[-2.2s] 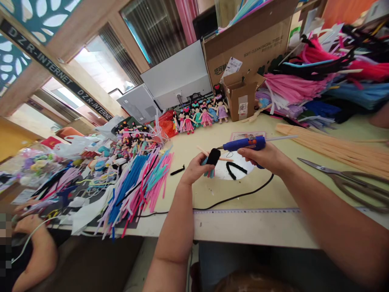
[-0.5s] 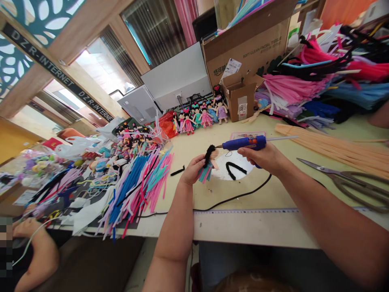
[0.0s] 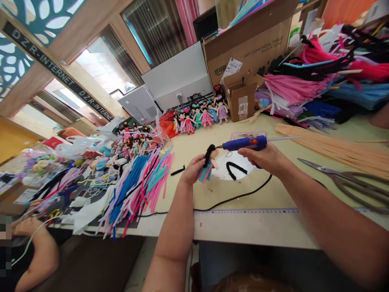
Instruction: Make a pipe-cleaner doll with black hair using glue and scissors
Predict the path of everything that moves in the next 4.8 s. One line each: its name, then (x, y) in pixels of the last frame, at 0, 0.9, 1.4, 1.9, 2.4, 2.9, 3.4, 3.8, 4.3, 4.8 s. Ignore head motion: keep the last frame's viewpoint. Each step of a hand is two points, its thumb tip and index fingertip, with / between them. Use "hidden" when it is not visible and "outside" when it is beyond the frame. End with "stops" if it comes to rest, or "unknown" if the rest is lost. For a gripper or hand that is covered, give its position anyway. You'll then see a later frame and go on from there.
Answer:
right hand: (236, 150)/(242, 155) (235, 152)/(240, 157) (234, 154)/(238, 158) (232, 154)/(236, 158) (232, 156)/(234, 158) (232, 156)/(235, 160) (232, 156)/(238, 162) (232, 156)/(235, 160) (232, 155)/(235, 158) (233, 154)/(236, 156)

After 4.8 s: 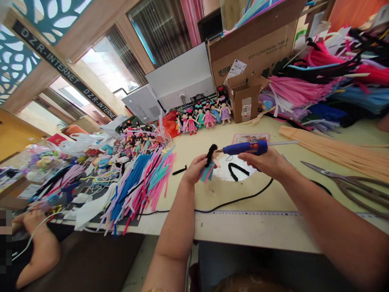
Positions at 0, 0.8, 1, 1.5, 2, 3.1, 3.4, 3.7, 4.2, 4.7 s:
left hand: (209, 159)/(215, 157) (206, 161)/(216, 157) (213, 168)/(216, 157) (213, 167)/(216, 157) (213, 169)/(216, 159) (213, 170)/(216, 161) (212, 170)/(216, 161) (212, 170)/(215, 161) (217, 169)/(216, 158) (210, 162)/(212, 152)
right hand: (236, 155)/(238, 157) (237, 153)/(240, 156) (237, 153)/(242, 160) (240, 152)/(242, 160) (239, 152)/(245, 160) (238, 151)/(244, 157) (239, 151)/(244, 157) (238, 152)/(243, 158) (243, 146)/(244, 155) (241, 146)/(242, 155)

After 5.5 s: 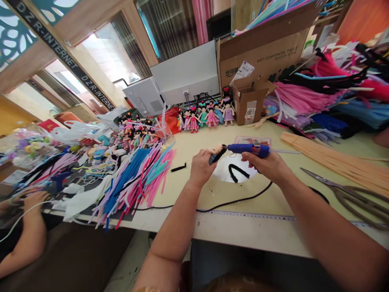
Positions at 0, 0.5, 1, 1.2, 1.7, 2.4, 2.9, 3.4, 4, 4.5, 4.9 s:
blue hot glue gun: (250, 149) (249, 150) (249, 151) (248, 151) (249, 151) (251, 149) (248, 150) (248, 151) (252, 148) (255, 147) (264, 145)
right hand: (241, 152)/(244, 160) (240, 153)/(244, 161) (240, 153)/(244, 161) (240, 153)/(245, 161) (240, 153)/(246, 161) (241, 152)/(244, 159) (240, 153)/(243, 160) (239, 154)/(245, 160) (242, 150)/(244, 158) (245, 148)/(246, 155) (257, 148)/(258, 152)

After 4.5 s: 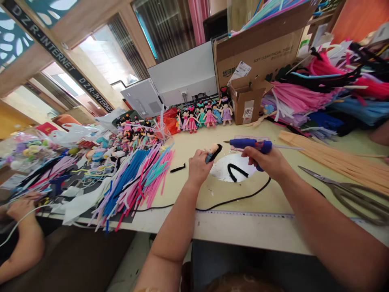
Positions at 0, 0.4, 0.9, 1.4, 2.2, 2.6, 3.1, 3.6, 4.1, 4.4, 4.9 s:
black-haired pipe-cleaner doll with blue and pink skirt: (213, 154) (212, 153) (212, 153) (212, 151) (215, 157) (220, 162) stops
blue hot glue gun: (253, 146) (262, 144) (258, 148) (263, 149) stops
U-shaped black pipe cleaner: (235, 168) (235, 168) (235, 168) (235, 168) (233, 147) (232, 144) (227, 150) stops
left hand: (211, 161)/(211, 154) (212, 160)/(210, 156) (213, 160)/(211, 155) (214, 159)/(210, 154) (222, 158)/(216, 157) (226, 165)/(223, 154) (225, 159)/(225, 157) (217, 152)/(223, 164) (218, 153)/(223, 164) (220, 154)/(222, 161) (223, 155)/(222, 161)
right hand: (243, 147)/(245, 155) (255, 147)/(257, 151) (252, 152)/(254, 153) (262, 164)/(269, 169) (234, 150)/(236, 148) (233, 149)/(232, 142) (231, 152)/(227, 147) stops

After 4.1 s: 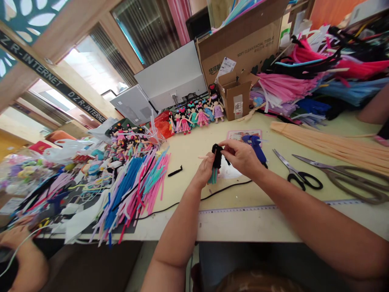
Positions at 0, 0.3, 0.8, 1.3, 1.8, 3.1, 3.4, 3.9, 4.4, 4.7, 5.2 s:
right hand: (223, 151)/(219, 148) (223, 151)/(218, 147) (224, 150)/(218, 147) (226, 149)/(219, 146) (226, 148)/(218, 145) (226, 148)/(215, 147) (225, 149)/(215, 148) (224, 149)/(215, 149) (224, 151)/(214, 150) (223, 152)/(216, 153) (222, 153)/(218, 156)

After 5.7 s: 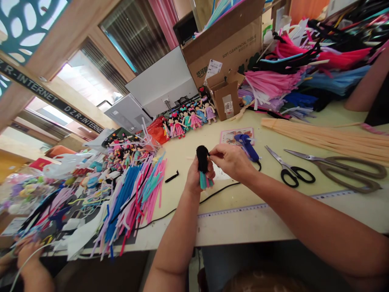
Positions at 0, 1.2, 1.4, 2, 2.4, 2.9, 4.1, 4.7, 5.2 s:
left hand: (198, 152)/(208, 161) (200, 153)/(208, 156) (201, 154)/(206, 155) (199, 154)/(202, 157) (204, 158)/(202, 158) (209, 165)/(205, 160) (210, 167)/(209, 161) (205, 159)/(203, 159) (206, 161)/(205, 161)
right hand: (212, 156)/(210, 159) (211, 155)/(208, 156) (210, 156)/(208, 157) (210, 157)/(207, 159) (205, 159)/(209, 150) (209, 164)/(207, 155) (209, 167)/(207, 151) (210, 159)/(204, 148) (212, 158)/(207, 151)

